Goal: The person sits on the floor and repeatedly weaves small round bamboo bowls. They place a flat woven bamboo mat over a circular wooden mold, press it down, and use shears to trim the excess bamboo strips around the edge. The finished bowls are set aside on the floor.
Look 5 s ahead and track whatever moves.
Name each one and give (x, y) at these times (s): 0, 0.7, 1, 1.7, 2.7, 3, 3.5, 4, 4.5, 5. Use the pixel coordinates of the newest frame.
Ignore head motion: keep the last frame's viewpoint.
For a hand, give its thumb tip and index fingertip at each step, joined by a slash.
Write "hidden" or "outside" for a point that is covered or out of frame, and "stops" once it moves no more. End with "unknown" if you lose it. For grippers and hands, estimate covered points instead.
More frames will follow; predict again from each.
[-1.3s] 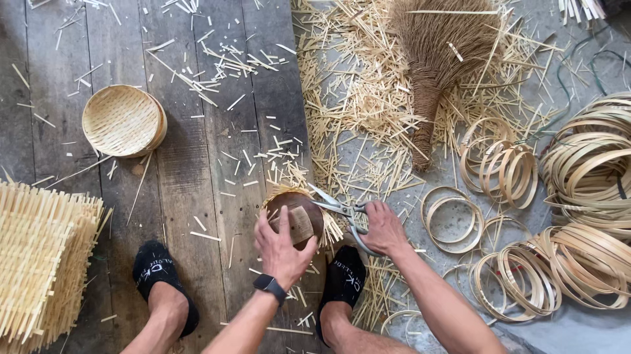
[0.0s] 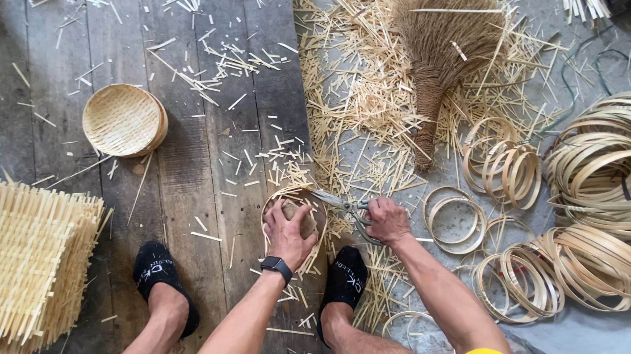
large metal shears: (349, 208) (345, 202) (347, 202) (345, 202) (348, 201) (342, 202) (348, 202) (376, 184) stops
round wooden mold with square block: (295, 220) (296, 212) (296, 212) (301, 215) (293, 214) (297, 215) (296, 216) (299, 220) (314, 224) (311, 229)
left hand: (316, 235)/(309, 207) (315, 231)/(302, 195) (308, 237)/(308, 200) (317, 235)/(301, 199) (316, 229)/(286, 191) (315, 232)/(298, 192) (306, 243)/(311, 200) (280, 194)/(268, 188) (302, 189)/(298, 187) (284, 225)/(279, 222)
right hand: (368, 211)/(375, 209) (358, 212)/(367, 206) (359, 216)/(372, 205) (364, 206)/(368, 205) (366, 204)/(371, 203) (358, 208)/(365, 202) (364, 206)/(371, 203) (358, 206)/(366, 195) (325, 200)/(328, 197) (338, 225)/(338, 225)

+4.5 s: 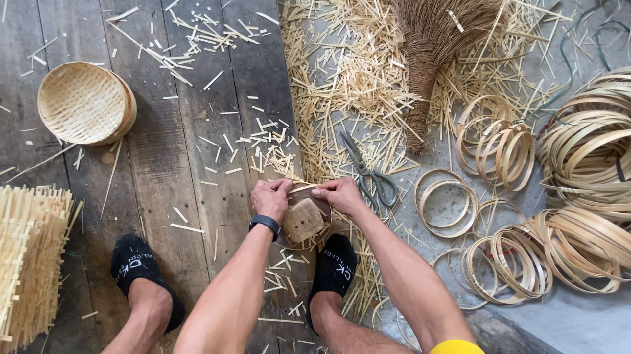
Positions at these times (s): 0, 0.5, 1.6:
left hand: (289, 182)/(285, 180) (272, 220)/(267, 217) (280, 239)/(277, 229)
right hand: (313, 193)/(317, 190) (328, 218)/(327, 217) (314, 233)/(309, 230)

